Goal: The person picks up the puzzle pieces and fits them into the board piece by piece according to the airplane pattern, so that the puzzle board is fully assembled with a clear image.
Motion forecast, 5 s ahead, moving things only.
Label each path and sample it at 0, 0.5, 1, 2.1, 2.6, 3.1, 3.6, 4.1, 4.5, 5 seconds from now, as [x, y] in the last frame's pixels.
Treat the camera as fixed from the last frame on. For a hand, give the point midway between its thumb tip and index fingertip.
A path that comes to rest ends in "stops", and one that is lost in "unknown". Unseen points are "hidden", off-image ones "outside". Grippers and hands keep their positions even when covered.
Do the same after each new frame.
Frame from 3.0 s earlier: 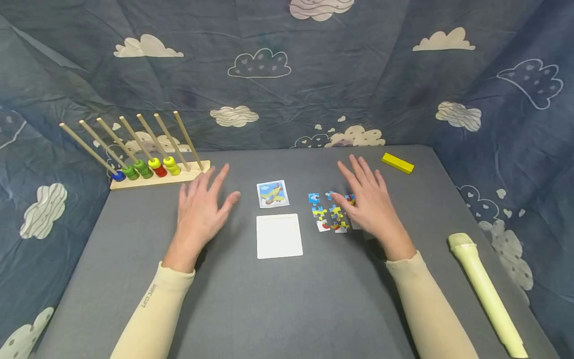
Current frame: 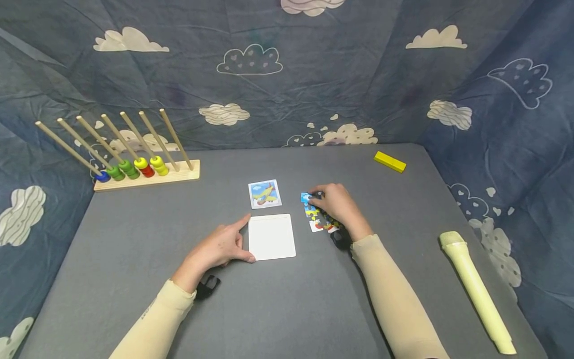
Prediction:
blue puzzle piece with white cloud: [306, 198] [301, 198] [275, 210] [258, 226] stops
right hand: [316, 197] [311, 196] [286, 210] [268, 224] [268, 224] [267, 223] [280, 203] [323, 182] [338, 187] [338, 195]

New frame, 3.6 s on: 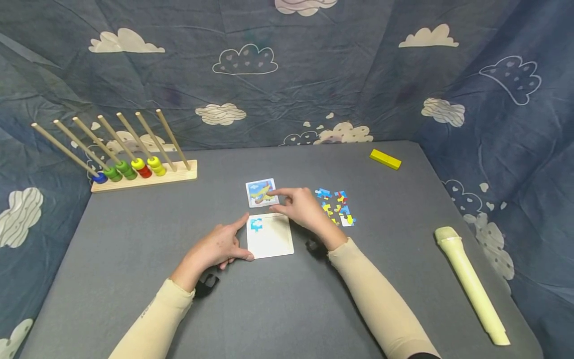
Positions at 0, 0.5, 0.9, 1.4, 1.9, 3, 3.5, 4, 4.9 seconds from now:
blue sky puzzle edge piece: [323, 192] [323, 192] [323, 192] [322, 193] [322, 193] [298, 194] [268, 218] stops
right hand: [277, 201] [320, 180] [335, 185] [335, 193] [335, 193] [311, 196] [281, 219] [280, 222] [278, 222]

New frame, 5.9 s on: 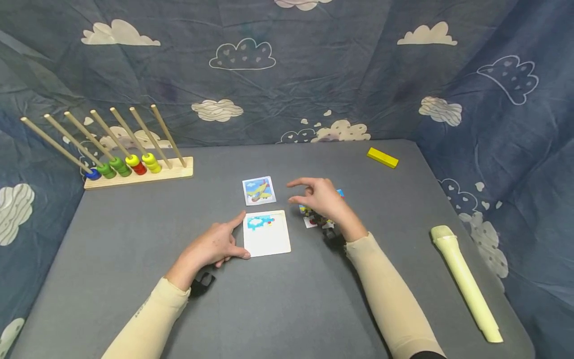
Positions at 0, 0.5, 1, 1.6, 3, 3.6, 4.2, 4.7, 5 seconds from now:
puzzle piece with red airplane tail: [340, 192] [340, 192] [340, 192] [340, 192] [337, 192] [302, 199] [279, 218] stops
right hand: [295, 194] [343, 180] [350, 189] [350, 191] [348, 192] [314, 200] [289, 218] stops

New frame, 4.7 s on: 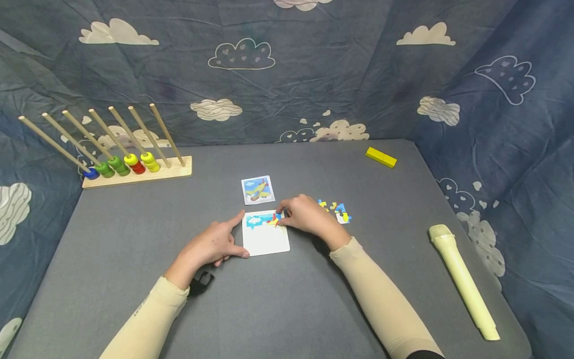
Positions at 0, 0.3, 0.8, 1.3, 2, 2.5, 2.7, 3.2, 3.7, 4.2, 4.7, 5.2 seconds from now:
right hand: [286, 219] [286, 220] [283, 220] [280, 221] [277, 220] [295, 199] [308, 196] [316, 199] [315, 204] stops

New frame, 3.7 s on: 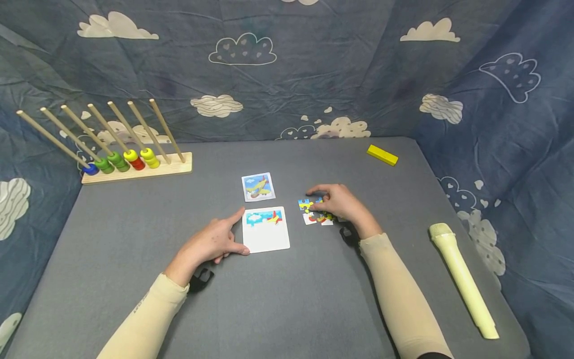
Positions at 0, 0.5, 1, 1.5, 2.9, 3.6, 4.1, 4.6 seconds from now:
yellow and blue airplane nose puzzle piece: [305, 204] [305, 204] [306, 204] [307, 203] [260, 223] [254, 230] stops
right hand: [316, 201] [315, 203] [316, 204] [316, 203] [272, 223] [267, 231] stops

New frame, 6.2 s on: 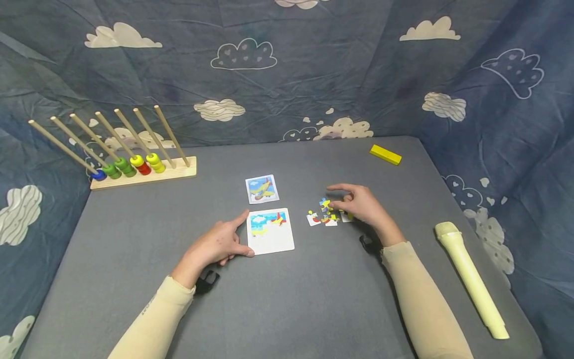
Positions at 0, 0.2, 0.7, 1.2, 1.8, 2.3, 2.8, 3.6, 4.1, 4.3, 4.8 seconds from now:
yellow airplane body puzzle piece: [326, 203] [326, 203] [325, 202] [326, 203] [320, 202] [282, 221] [272, 228] stops
right hand: [335, 197] [337, 199] [338, 203] [337, 204] [331, 204] [294, 221] [283, 228] [282, 230] [279, 231] stops

